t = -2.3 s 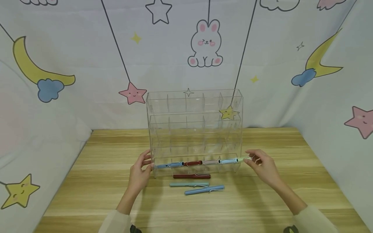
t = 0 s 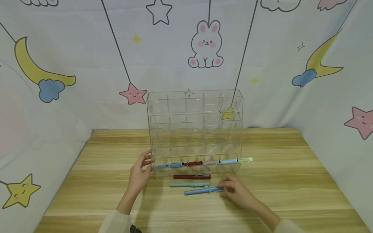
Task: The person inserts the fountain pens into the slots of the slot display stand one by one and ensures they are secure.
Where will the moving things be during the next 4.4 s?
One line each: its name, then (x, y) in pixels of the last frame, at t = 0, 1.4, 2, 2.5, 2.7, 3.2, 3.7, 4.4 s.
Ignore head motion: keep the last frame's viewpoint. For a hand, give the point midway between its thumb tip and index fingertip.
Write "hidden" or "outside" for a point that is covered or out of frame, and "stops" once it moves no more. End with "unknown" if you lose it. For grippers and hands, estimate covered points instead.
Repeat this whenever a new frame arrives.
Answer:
blue fountain pen: (205, 191) (203, 194) (206, 172) (196, 148) (191, 145) (180, 143) (170, 145) (168, 145)
right hand: (215, 189) (212, 192) (218, 171) (206, 149) (200, 145) (186, 142) (176, 140) (176, 142)

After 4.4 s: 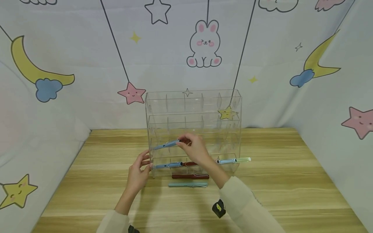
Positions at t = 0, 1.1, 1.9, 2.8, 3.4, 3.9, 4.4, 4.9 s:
right hand: (174, 141) (179, 147) (188, 181) (199, 187) (199, 187) (200, 188) (200, 189) (203, 183)

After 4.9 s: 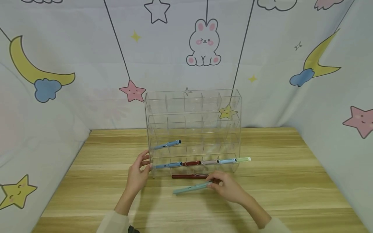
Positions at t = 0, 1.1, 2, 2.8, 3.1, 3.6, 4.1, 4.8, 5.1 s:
mint green fountain pen: (194, 188) (201, 145) (188, 143) (185, 144) stops
right hand: (203, 183) (212, 143) (196, 141) (193, 139) (194, 140) (194, 140) (194, 142) (194, 173) (200, 179)

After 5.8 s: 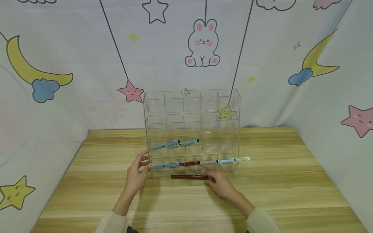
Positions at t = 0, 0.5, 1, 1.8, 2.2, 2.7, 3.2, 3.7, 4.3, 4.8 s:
dark red fountain pen: (190, 177) (188, 189) (187, 185) (189, 187) (193, 187) (199, 177) (217, 148) (213, 141) (203, 143) (202, 143)
right hand: (201, 177) (199, 184) (197, 183) (199, 186) (201, 184) (209, 172) (228, 146) (222, 139) (208, 140) (210, 137)

